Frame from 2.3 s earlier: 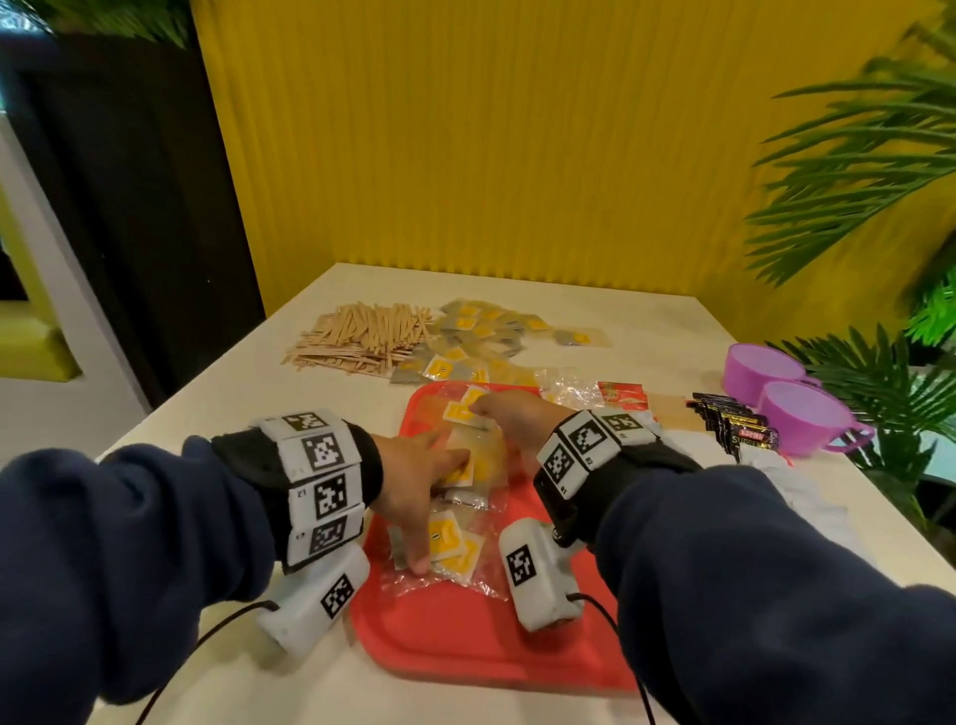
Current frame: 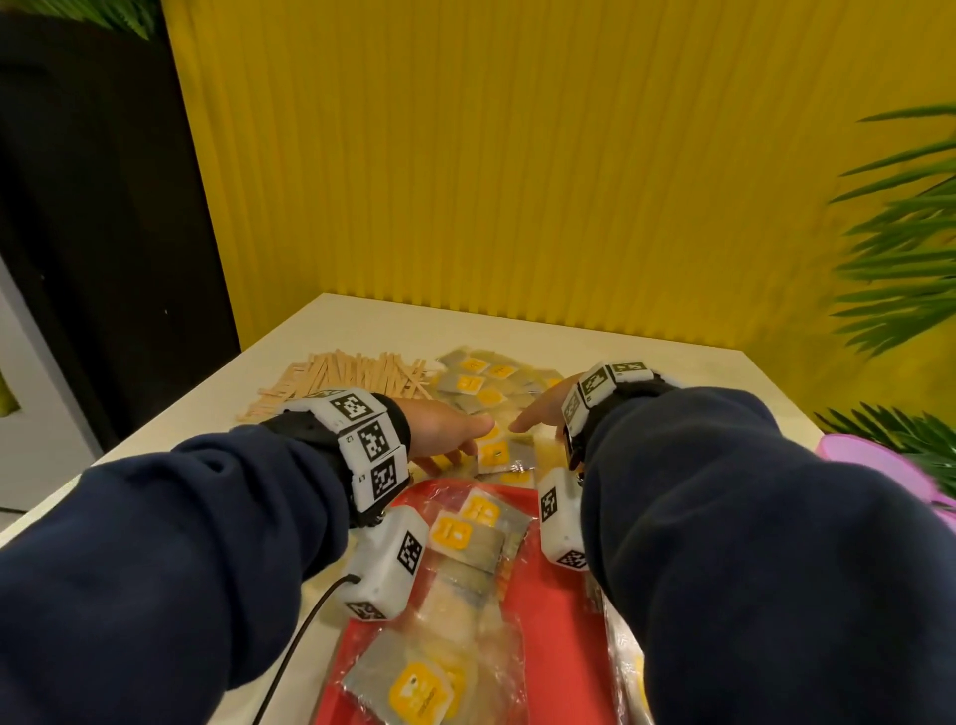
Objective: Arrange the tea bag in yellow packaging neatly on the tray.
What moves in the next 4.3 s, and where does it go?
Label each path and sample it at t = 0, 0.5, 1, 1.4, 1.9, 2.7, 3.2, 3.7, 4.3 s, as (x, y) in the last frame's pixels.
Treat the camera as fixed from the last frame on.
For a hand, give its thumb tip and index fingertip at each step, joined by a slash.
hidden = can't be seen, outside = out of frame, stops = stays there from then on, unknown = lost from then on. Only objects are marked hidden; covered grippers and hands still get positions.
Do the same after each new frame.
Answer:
bunch of yellow-label tea bags: (505, 454) (524, 427) (538, 406) (539, 407) (437, 654) (407, 688) outside outside outside

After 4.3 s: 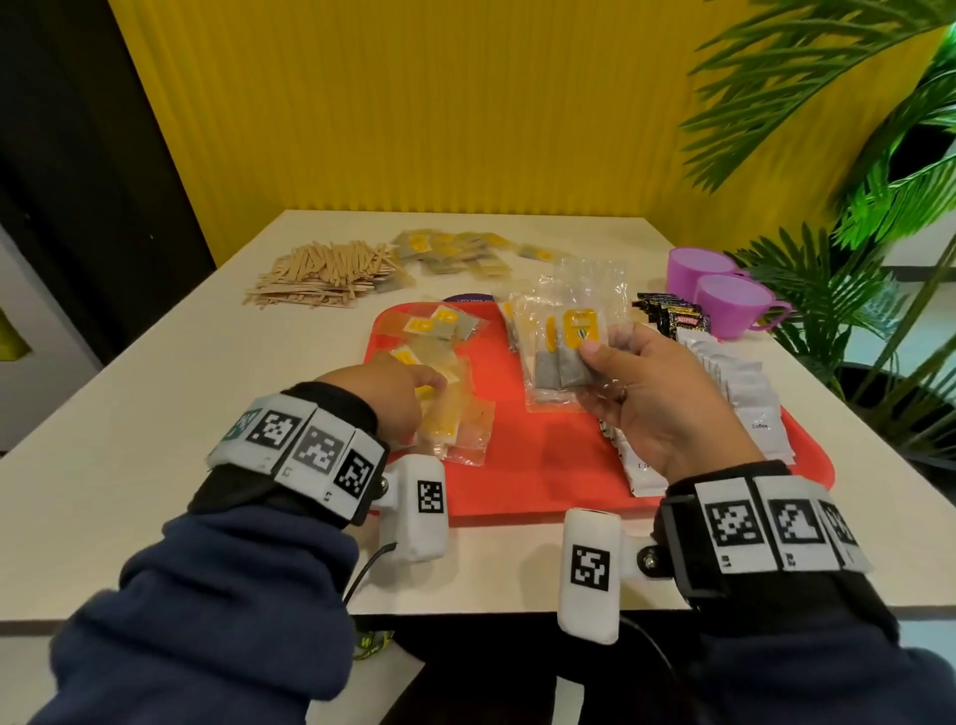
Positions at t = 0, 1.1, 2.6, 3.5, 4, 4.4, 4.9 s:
bunch of yellow-label tea bags: (569, 341) (554, 342) (527, 345) (534, 356) (543, 353) stops
yellow-label tea bag in clear wrapper: (429, 381) (468, 343) hidden hidden hidden hidden hidden
yellow-label tea bag in clear wrapper: hidden hidden (387, 354) (436, 380) (434, 388) (432, 363) (477, 330)
left hand: (403, 436)/(442, 386) (449, 337)/(438, 349) (378, 319)/(367, 332) (460, 335)/(452, 343) (405, 383)/(453, 359) (424, 372)/(424, 364) (493, 304)/(492, 309)
right hand: (577, 340)/(592, 336) (550, 351)/(555, 345) (522, 358)/(517, 347) (534, 362)/(538, 337) (543, 361)/(542, 343) (548, 364)/(547, 346) (539, 363)/(536, 346)

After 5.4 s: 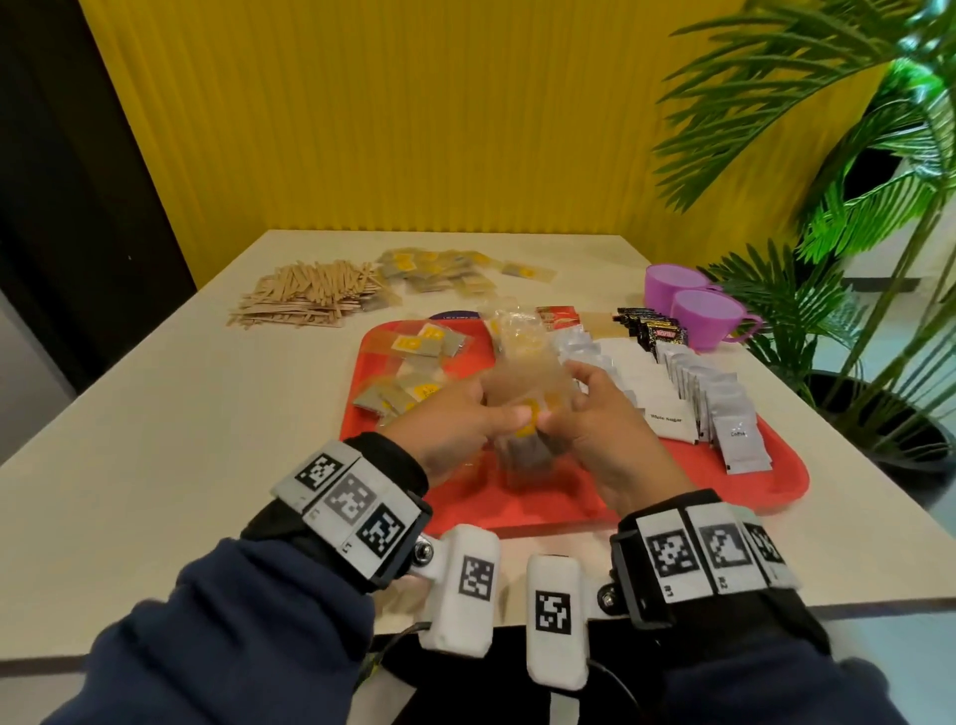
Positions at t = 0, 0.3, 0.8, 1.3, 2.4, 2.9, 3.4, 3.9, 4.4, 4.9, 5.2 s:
bunch of yellow-label tea bags: (526, 416) (527, 442) (522, 441) (520, 450) (540, 422) (541, 422) (543, 423) (544, 418) (536, 413) (543, 418) (551, 420)
yellow-label tea bag in clear wrapper: hidden hidden hidden hidden hidden hidden (427, 417) (411, 388) (483, 389) (516, 393) (535, 391)
left hand: (522, 412)/(545, 382) (525, 454)/(539, 420) (527, 446)/(543, 412) (511, 418)/(507, 402) (425, 412)/(422, 409) (438, 453)/(452, 430) (422, 449)/(426, 412) (444, 360)/(441, 364) (520, 348)/(520, 348) (524, 345)/(511, 351) (532, 319)/(528, 366)
right hand: (535, 424)/(541, 371) (529, 463)/(511, 405) (522, 475)/(518, 414) (520, 430)/(511, 403) (545, 401)/(537, 370) (549, 399)/(539, 368) (550, 401)/(540, 371) (554, 397)/(545, 367) (543, 386)/(533, 359) (547, 393)/(529, 360) (549, 393)/(539, 364)

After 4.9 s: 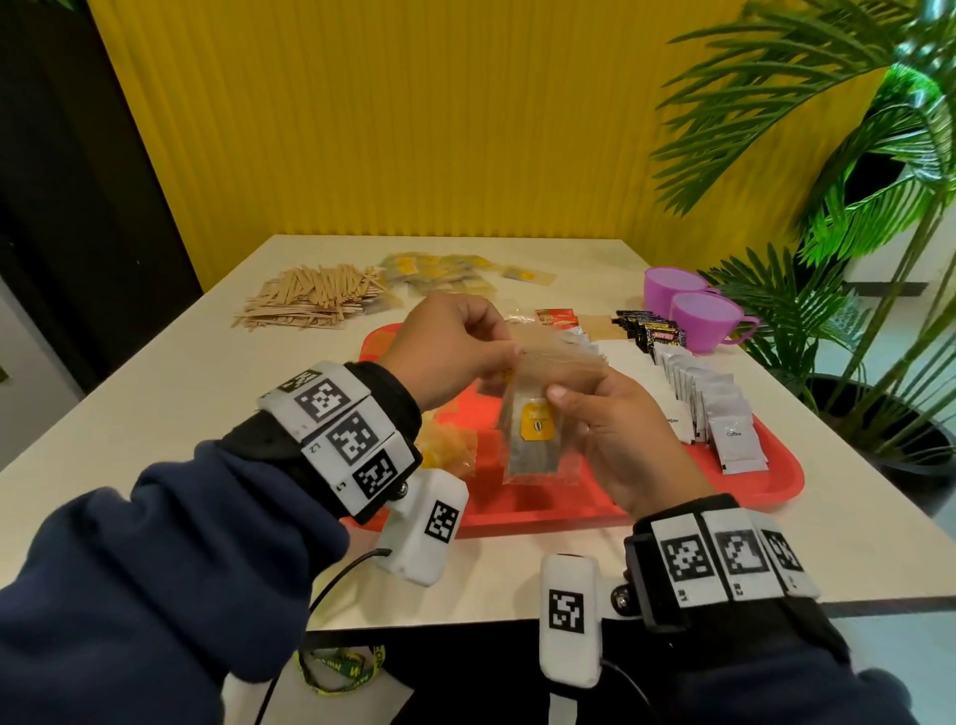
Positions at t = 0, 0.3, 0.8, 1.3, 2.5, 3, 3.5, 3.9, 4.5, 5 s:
bunch of yellow-label tea bags: (539, 417) (547, 419) (549, 412) (561, 412) (540, 441) stops
yellow-label tea bags in clear wrappers: (445, 448) (445, 448) (445, 448) (445, 448) (445, 448) (445, 448) (460, 473) (471, 382) (486, 343) (474, 357)
left hand: (520, 345)/(507, 351) (527, 320)/(524, 365) (425, 462)/(421, 418) (433, 431)/(436, 427) (475, 428)/(463, 411) unknown
right hand: (543, 392)/(526, 360) (545, 393)/(535, 364) (549, 385)/(544, 357) (560, 385)/(563, 353) (542, 417)/(526, 387) (542, 417)/(528, 387) (550, 419)/(534, 392) stops

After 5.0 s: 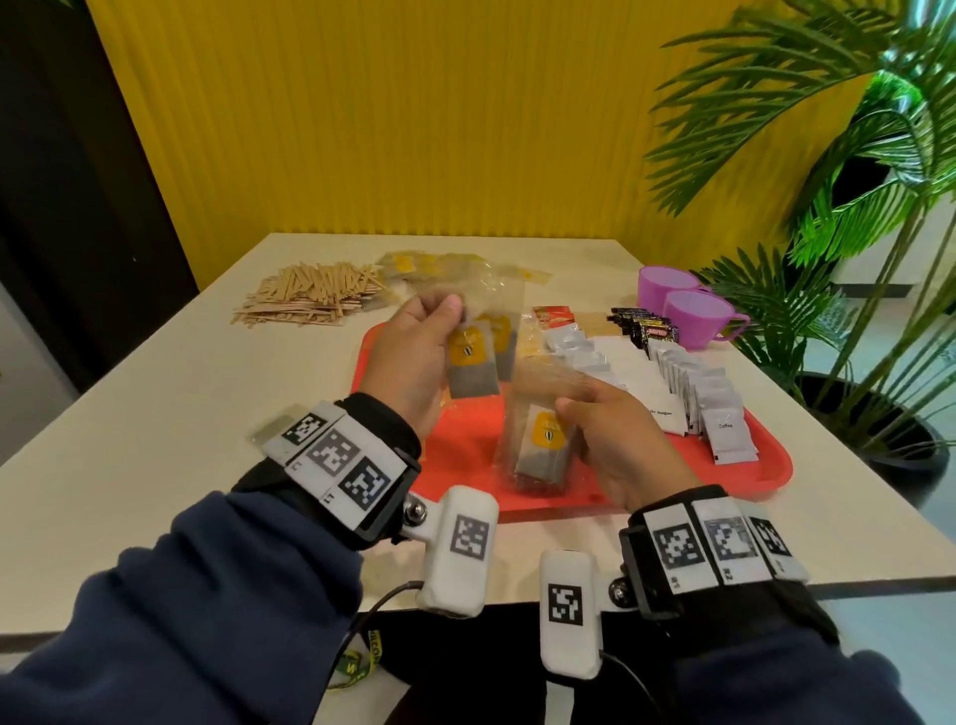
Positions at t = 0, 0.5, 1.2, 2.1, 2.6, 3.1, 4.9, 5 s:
bunch of yellow-label tea bags: (544, 431) (537, 426) (533, 410) (536, 402) (534, 425) (533, 428) (539, 442) (550, 442)
yellow-label tea bags in clear wrappers: (480, 344) (521, 438) hidden hidden hidden hidden hidden hidden
left hand: (460, 304)/(466, 305) (518, 394)/(522, 379) (544, 460)/(526, 387) (536, 445)/(538, 363) (520, 453)/(556, 410) (538, 453)/(556, 409) unknown
right hand: (556, 410)/(535, 382) (529, 457)/(503, 393) (535, 485)/(570, 358) (525, 450)/(548, 355) (540, 477)/(535, 369) (529, 497)/(533, 397) (551, 480)/(532, 398) (566, 470)/(539, 379)

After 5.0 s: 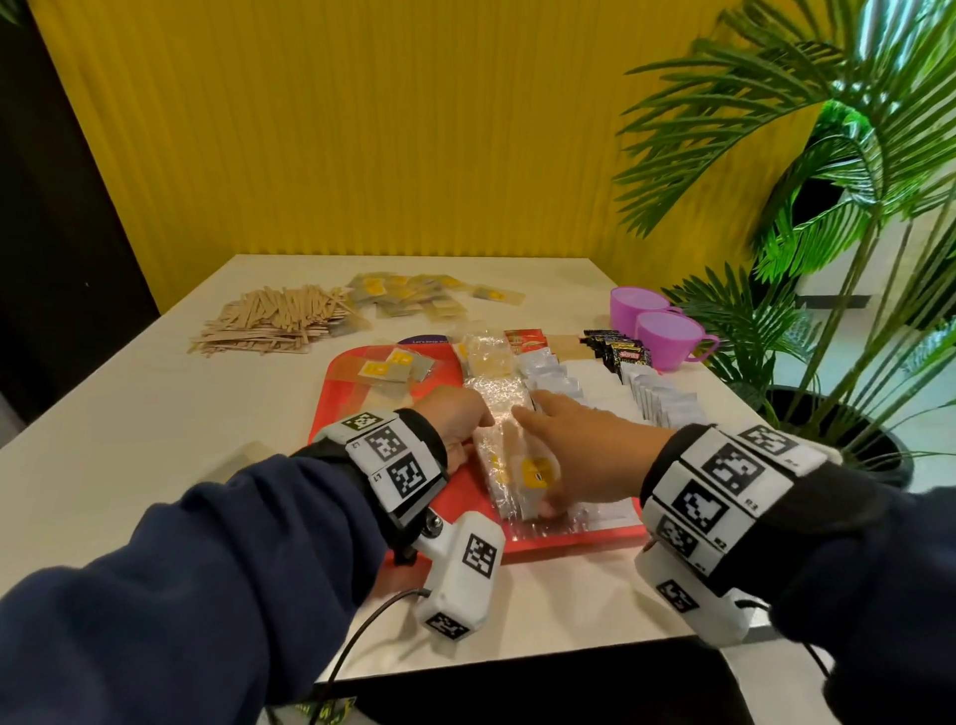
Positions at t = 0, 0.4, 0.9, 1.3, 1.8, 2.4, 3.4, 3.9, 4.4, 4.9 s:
left hand: (492, 430)/(497, 416) (514, 440)/(522, 429) (517, 425)/(519, 414) (472, 325)/(444, 354) (474, 312)/(490, 335) (472, 305)/(490, 342) (506, 434)/(492, 417) (499, 428)/(484, 409) stops
right hand: (539, 507)/(509, 410) (529, 498)/(497, 413) (517, 460)/(506, 378) (534, 327)/(542, 348) (490, 291)/(491, 334) (495, 303)/(506, 326) (499, 368)/(490, 361) (498, 364)/(496, 362) (495, 366)/(493, 360) (501, 370)/(490, 357)

